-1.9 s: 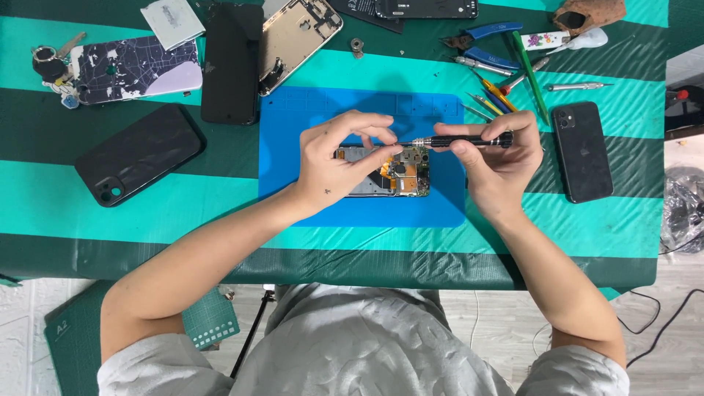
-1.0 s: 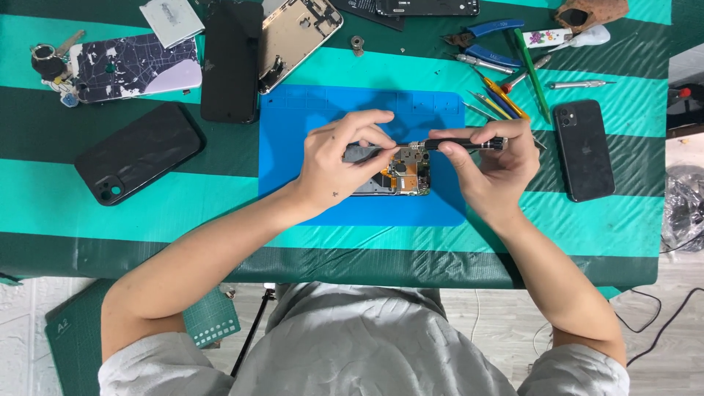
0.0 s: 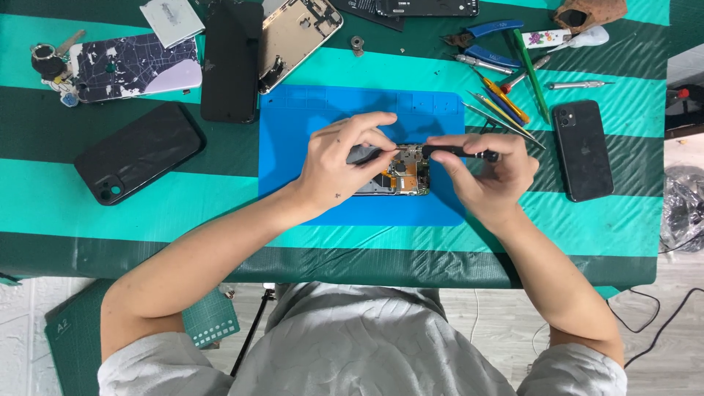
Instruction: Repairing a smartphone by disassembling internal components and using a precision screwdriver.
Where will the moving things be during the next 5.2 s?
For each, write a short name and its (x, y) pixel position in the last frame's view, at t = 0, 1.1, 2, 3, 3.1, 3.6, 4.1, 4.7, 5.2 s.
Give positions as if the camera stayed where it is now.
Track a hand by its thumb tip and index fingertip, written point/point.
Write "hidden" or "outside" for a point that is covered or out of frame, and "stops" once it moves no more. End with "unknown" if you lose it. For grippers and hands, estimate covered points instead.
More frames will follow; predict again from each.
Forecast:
black and silver precision screwdriver: (449, 151) (440, 159) (424, 164) (419, 163) (414, 165) (417, 163) stops
left hand: (394, 144)/(398, 121) (378, 168)/(417, 139) (388, 190)/(417, 138) stops
right hand: (438, 152)/(472, 152) (415, 171)/(435, 139) (406, 169)/(409, 144) (394, 176)/(401, 149) (405, 171)/(398, 153) (400, 173)/(410, 153) (408, 173)/(412, 147) stops

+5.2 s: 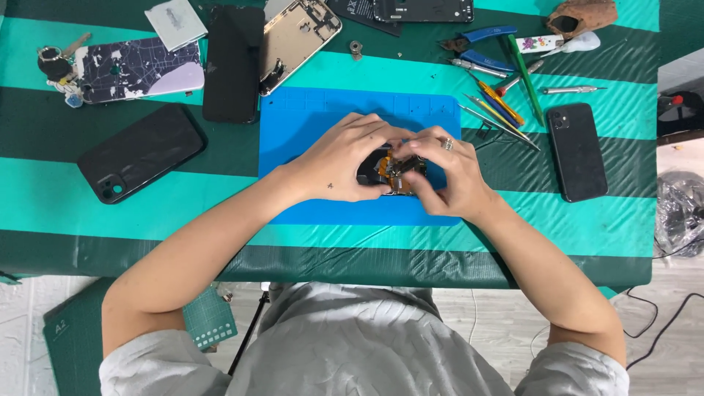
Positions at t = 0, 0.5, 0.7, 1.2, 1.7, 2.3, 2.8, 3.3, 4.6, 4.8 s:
opened smartphone with exposed circuit board: (374, 169) (373, 170) (373, 171) (373, 170) (375, 171) (370, 172) (370, 174) (371, 175) (402, 128) (407, 120)
black and silver precision screwdriver: (416, 161) (413, 163) (412, 163) (412, 164) (483, 119) (450, 157) hidden hidden hidden hidden
left hand: (387, 189)/(412, 136) (387, 189)/(412, 136) (388, 189)/(411, 136) (386, 190)/(411, 138) (378, 202)/(401, 125) (367, 212)/(380, 137) (355, 208)/(362, 148) (354, 207)/(366, 150) (378, 138)/(392, 97) (382, 137)/(393, 93)
right hand: (403, 172)/(406, 145) (393, 173)/(394, 156) (394, 172)/(397, 152) (396, 169)/(397, 154) (474, 118)/(474, 84) (446, 164)/(427, 136) (404, 199)/(409, 147) (406, 197)/(410, 149) (429, 144)/(420, 114) (433, 134)/(428, 111)

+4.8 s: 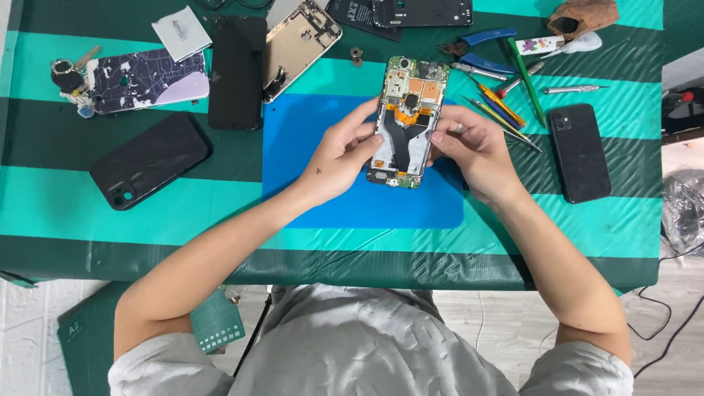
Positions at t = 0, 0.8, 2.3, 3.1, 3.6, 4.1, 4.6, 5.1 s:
opened smartphone with exposed circuit board: (407, 123) (411, 110) (411, 112) (414, 112) (419, 105) (422, 107) (416, 112) (421, 109)
left hand: (381, 140)/(392, 97) (379, 133)/(392, 108) (399, 186)/(386, 78) (405, 171)/(411, 151) (404, 162)/(409, 149) (409, 172)/(413, 161) stops
right hand: (433, 136)/(427, 113) (431, 129)/(428, 114) (438, 128)/(434, 109) (439, 127)/(429, 114) (444, 125)/(436, 110) (449, 129)/(441, 110) (442, 131)/(431, 114) (450, 130)/(441, 112)

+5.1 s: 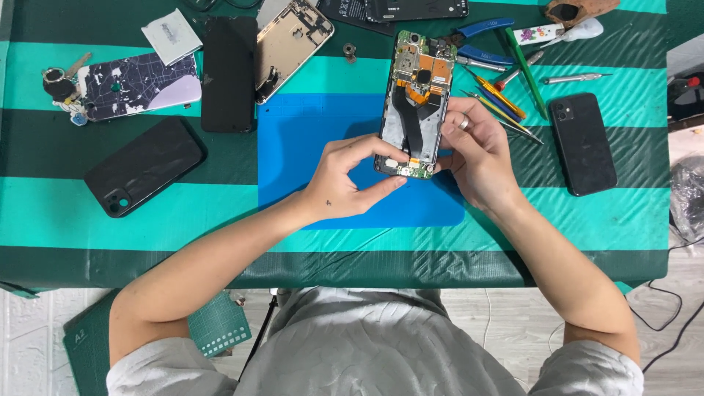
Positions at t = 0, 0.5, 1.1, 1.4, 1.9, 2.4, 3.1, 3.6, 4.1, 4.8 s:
opened smartphone with exposed circuit board: (416, 105) (419, 103) (417, 104) (424, 102) (428, 100) (421, 105) (400, 104) (400, 106) stops
black iPhone with dual camera: (583, 144) (583, 144) (583, 144) (583, 144) (583, 144) (583, 144) (591, 137) (627, 124) (620, 126) (596, 137)
right hand: (447, 125)/(437, 107) (449, 124)/(441, 106) (445, 128)/(438, 105) (454, 127)/(450, 103) (456, 130)/(455, 105) (447, 130)/(446, 105) (572, 134)/(602, 109) (636, 88)/(665, 60) (623, 88)/(654, 69) (576, 121)/(605, 88)

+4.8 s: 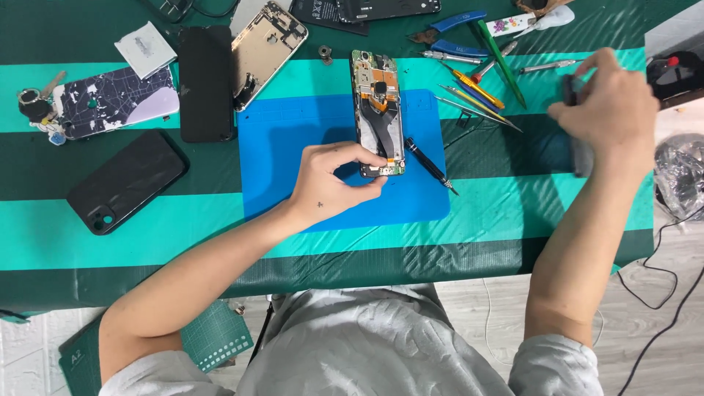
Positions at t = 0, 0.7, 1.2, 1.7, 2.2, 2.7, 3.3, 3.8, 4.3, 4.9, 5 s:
opened smartphone with exposed circuit board: (378, 113) (377, 111) (365, 97) (374, 96) (370, 95) (373, 98) (362, 106) (360, 108) (361, 118) (364, 110) (363, 110)
black iPhone with dual camera: (576, 125) (579, 135) stops
left hand: (386, 176)/(384, 165) (383, 175)/(381, 163) (379, 174)/(372, 169) (369, 178)/(376, 172) (366, 174)/(372, 169) (367, 175)/(373, 168) (363, 170)/(369, 161) (364, 175)/(371, 157) (366, 174)/(364, 154) (354, 178)/(354, 163) (355, 179)/(353, 164)
right hand: (556, 111)/(582, 77) (556, 111)/(599, 78) (462, 116)/(484, 82) (387, 180)/(393, 160) (380, 172)/(393, 159) (381, 172)/(396, 157) (378, 172)/(387, 152) (386, 173)/(390, 152) (380, 179)/(387, 155) (374, 189)/(384, 163) (373, 190)/(383, 164)

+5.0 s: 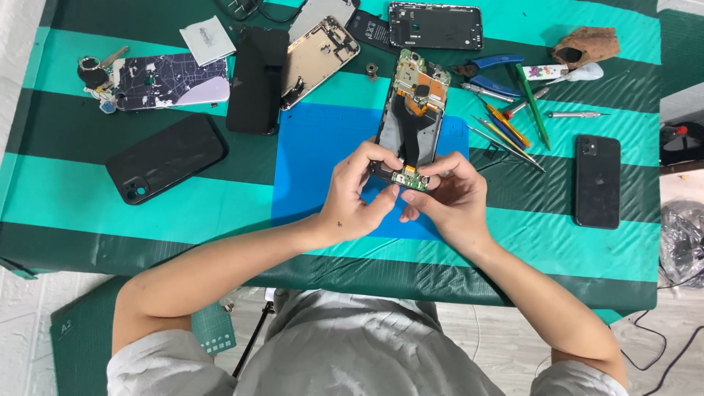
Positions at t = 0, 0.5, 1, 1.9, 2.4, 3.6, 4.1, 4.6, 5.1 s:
opened smartphone with exposed circuit board: (410, 120) (428, 113) (433, 113) (436, 116) (437, 116) (433, 115) (429, 114) (433, 113) (437, 104)
left hand: (392, 183)/(394, 168) (383, 183)/(393, 172) (392, 187)/(400, 171) (393, 193)/(406, 179) (394, 192)/(406, 179) (390, 190)/(406, 170) (391, 188)/(404, 166) (400, 189)/(403, 173) (407, 179)/(408, 170)

